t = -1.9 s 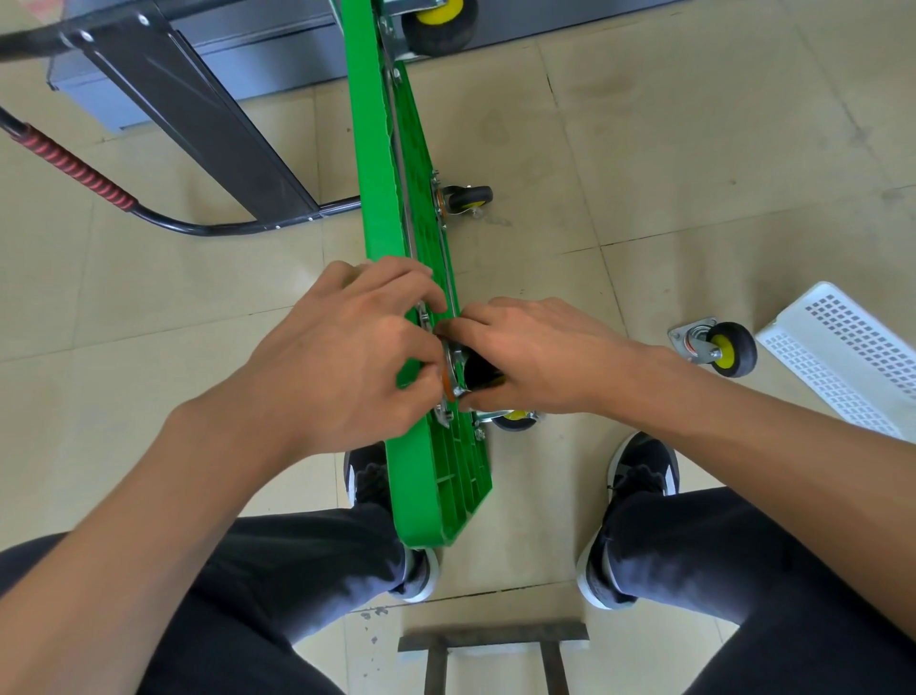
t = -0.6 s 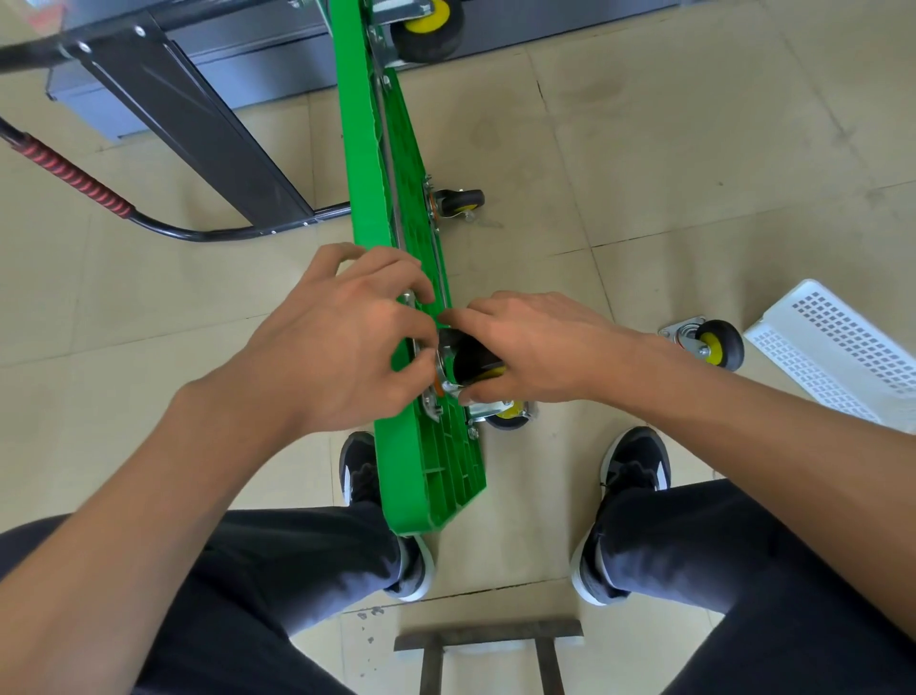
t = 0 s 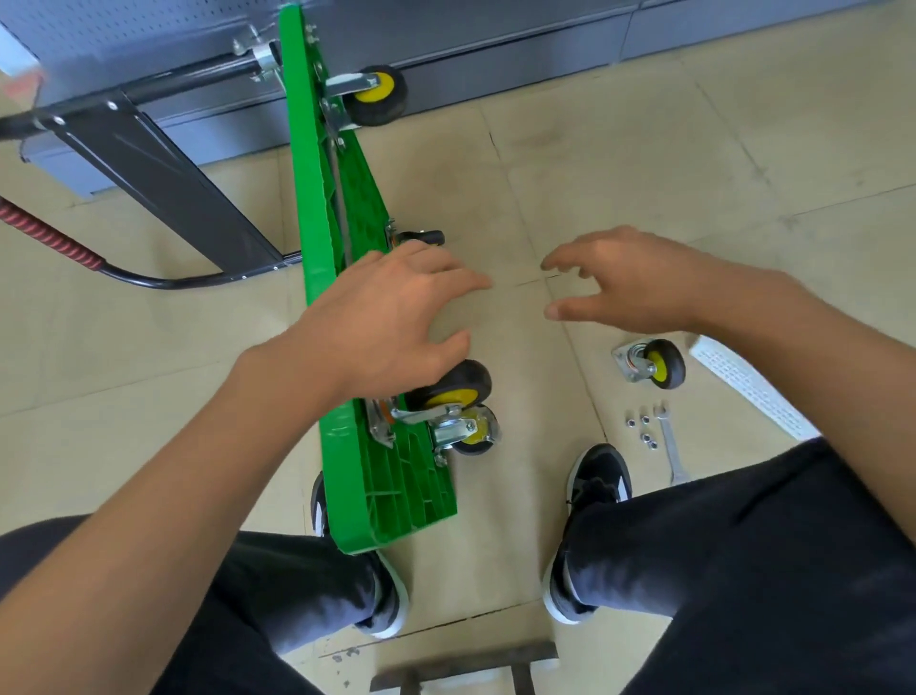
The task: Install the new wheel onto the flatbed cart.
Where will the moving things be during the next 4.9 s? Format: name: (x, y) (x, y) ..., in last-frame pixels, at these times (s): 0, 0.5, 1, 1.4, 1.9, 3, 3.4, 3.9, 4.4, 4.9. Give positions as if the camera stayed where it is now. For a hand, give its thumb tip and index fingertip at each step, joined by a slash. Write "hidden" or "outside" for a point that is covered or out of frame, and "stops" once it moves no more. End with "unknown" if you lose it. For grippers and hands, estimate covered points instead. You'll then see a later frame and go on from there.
small silver nut: (646, 417) (646, 417) (646, 417) (646, 417) (645, 423) (669, 380) (693, 260) (504, 251) (429, 301) (391, 335)
left hand: (468, 332)/(488, 275) (656, 332)/(668, 300) (652, 393)/(660, 375) (626, 407)/(634, 395) (619, 409)/(627, 397) (638, 386)/(647, 370) (615, 300)/(626, 276) (422, 319)/(446, 283) (364, 388)/(375, 390) (363, 392)/(362, 392)
right hand: (545, 307)/(541, 260) (742, 306)/(737, 291) (693, 404)/(685, 402) (659, 426)/(653, 419) (652, 426)/(649, 421) (672, 387)/(665, 382) (701, 266)/(688, 252) (509, 259)/(502, 245) (424, 319)/(420, 300) (386, 341)/(385, 334)

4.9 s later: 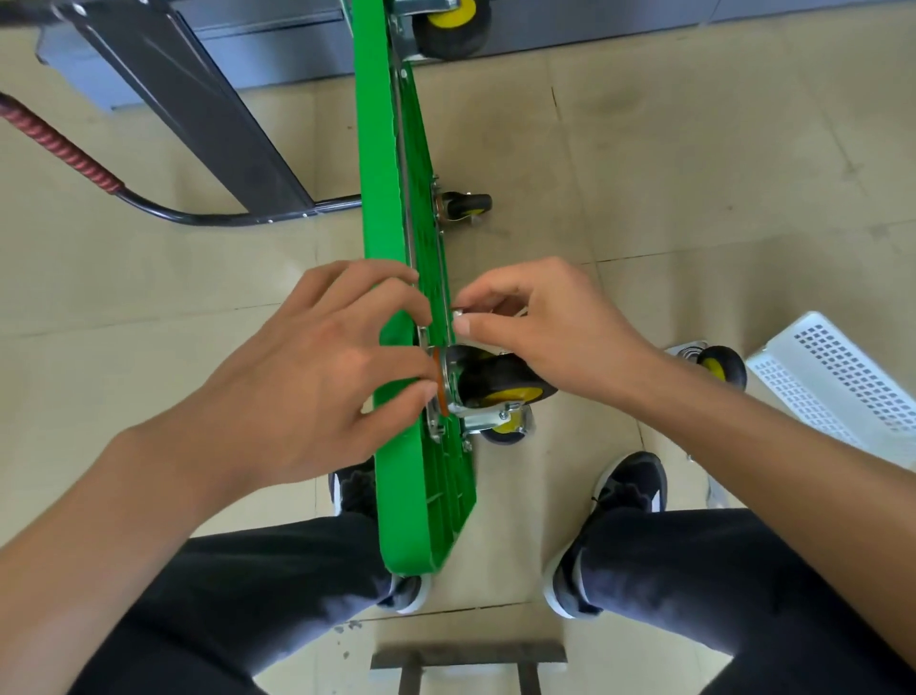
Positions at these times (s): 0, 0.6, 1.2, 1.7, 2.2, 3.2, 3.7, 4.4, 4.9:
black and yellow swivel caster wheel: (498, 381) (481, 388) stops
small silver nut: (458, 315) (438, 322) (425, 325) stops
right hand: (455, 322)/(453, 313) (436, 338)/(436, 320) (426, 338)/(426, 322) (429, 342)/(425, 321) (432, 344)/(427, 325) (426, 323)/(421, 328) (430, 342)/(423, 321) (435, 336)/(422, 322) (428, 330)/(424, 328)

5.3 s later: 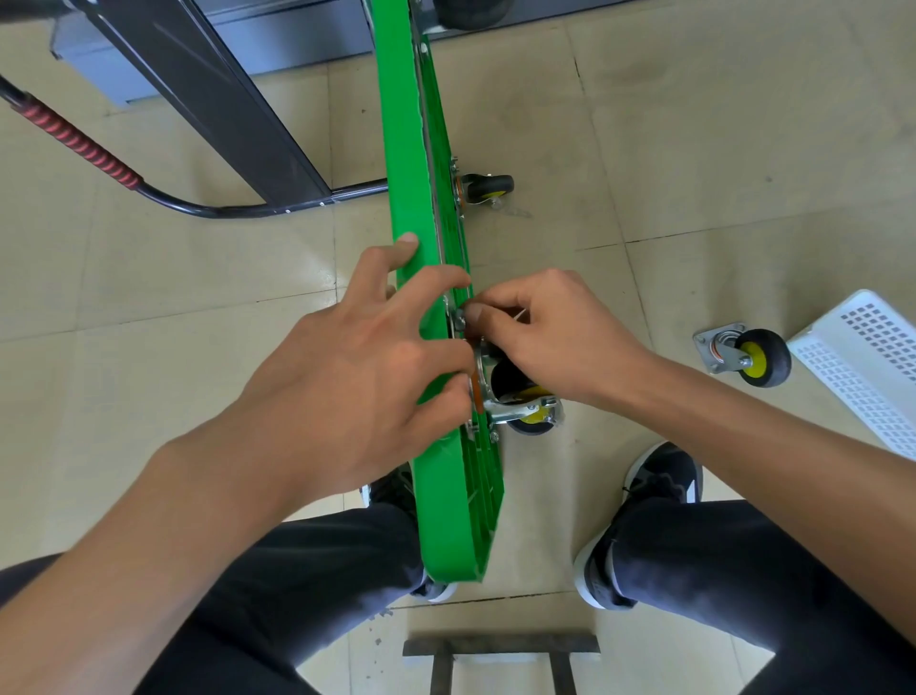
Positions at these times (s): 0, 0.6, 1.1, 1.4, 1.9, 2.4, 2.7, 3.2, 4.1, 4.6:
right hand: (466, 305)/(470, 339) (466, 321)/(451, 318) (459, 311)/(465, 336) (462, 318)/(461, 316) (468, 303)/(467, 308) (459, 329)/(458, 315) (460, 319)/(463, 322) (458, 325)/(465, 324) (465, 327)/(457, 305) (455, 309)/(464, 317)

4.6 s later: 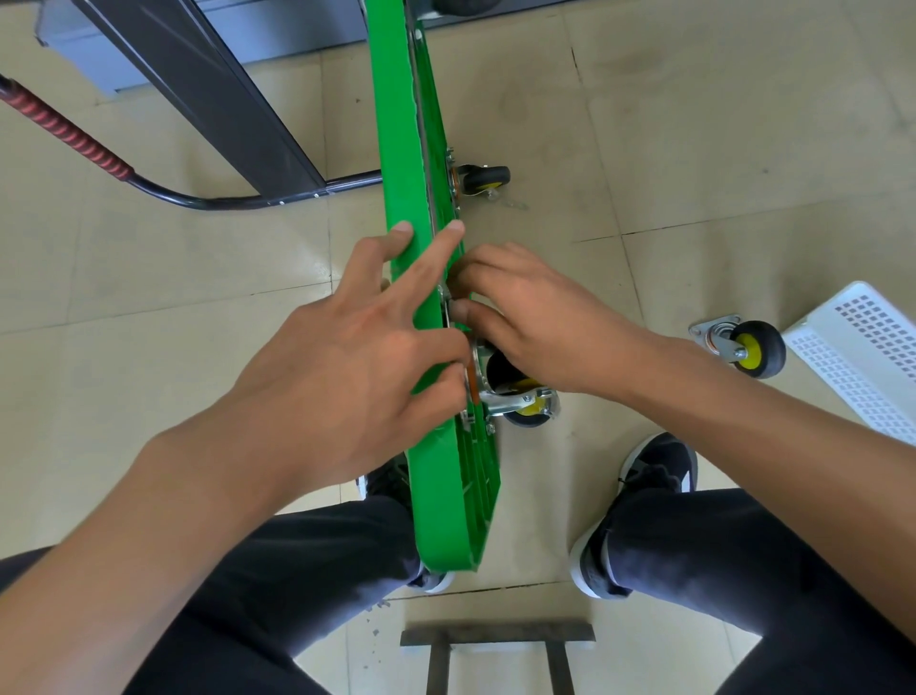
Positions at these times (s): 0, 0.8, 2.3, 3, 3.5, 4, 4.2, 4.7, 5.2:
right hand: (451, 298)/(460, 307) (453, 308)/(455, 316) (447, 293)/(453, 325) (452, 307)/(450, 302) (447, 298)/(451, 324) (458, 321)/(460, 299) (455, 317)/(457, 304) (444, 299)/(453, 326) (460, 318)/(465, 296)

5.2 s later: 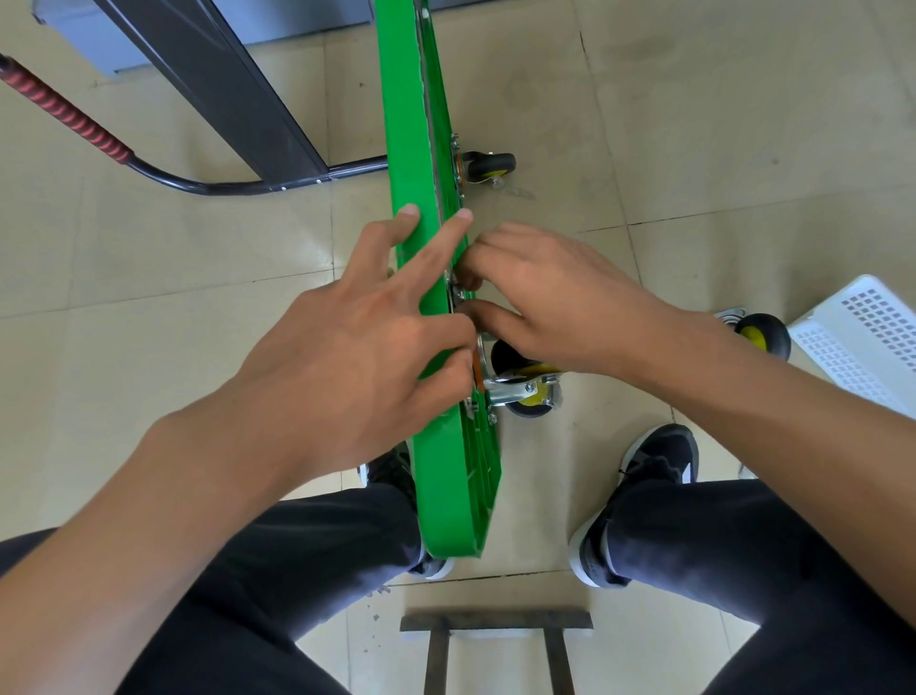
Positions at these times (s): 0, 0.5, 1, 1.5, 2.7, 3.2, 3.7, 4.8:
black and yellow swivel caster wheel: (512, 361) (512, 360) (513, 361) (538, 352) stops
small silver nut: hidden hidden hidden (707, 402) (707, 402) (704, 402) (717, 390) (810, 140)
left hand: (473, 347)/(447, 359) (471, 346)/(448, 359) (476, 352)/(455, 360) (566, 302)/(559, 273) (746, 373)/(745, 355) (705, 376)/(700, 366) (712, 374)/(714, 361) (609, 257)/(631, 201)
right hand: (466, 304)/(471, 282) (461, 297)/(468, 299) (464, 297)/(467, 293) (620, 218)/(598, 221) (771, 409)/(757, 406) (708, 415)/(706, 397) (723, 391)/(725, 390) (825, 153)/(798, 111)

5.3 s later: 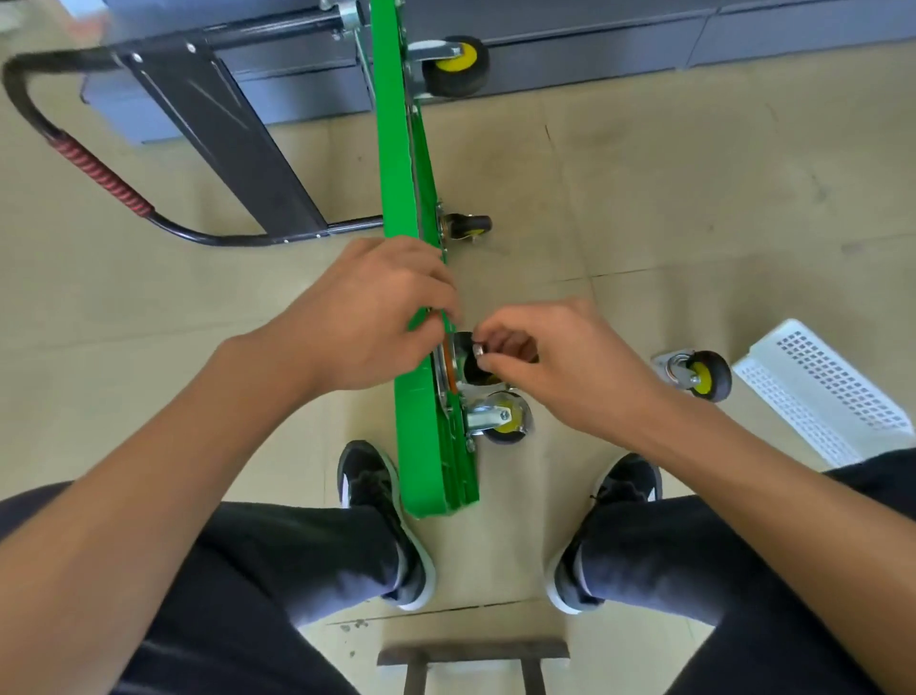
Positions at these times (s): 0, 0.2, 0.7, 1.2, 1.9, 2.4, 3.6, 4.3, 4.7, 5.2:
black and yellow swivel caster wheel: (472, 360) (470, 353) (506, 355) (506, 355) (505, 356) stops
small silver nut: (478, 348) (461, 384) (447, 390) (442, 394) stops
left hand: (429, 320)/(447, 328) (434, 327)/(444, 341) (434, 345)/(437, 375) (434, 338)/(433, 367) stops
right hand: (480, 362)/(470, 349) (468, 392)/(461, 380) (449, 400)/(443, 389) (444, 401)/(441, 391) (444, 396)/(439, 394) (451, 408)/(442, 392) (445, 398)/(443, 396) (449, 404)/(449, 393) (446, 400)/(454, 383) (442, 408)/(444, 390)

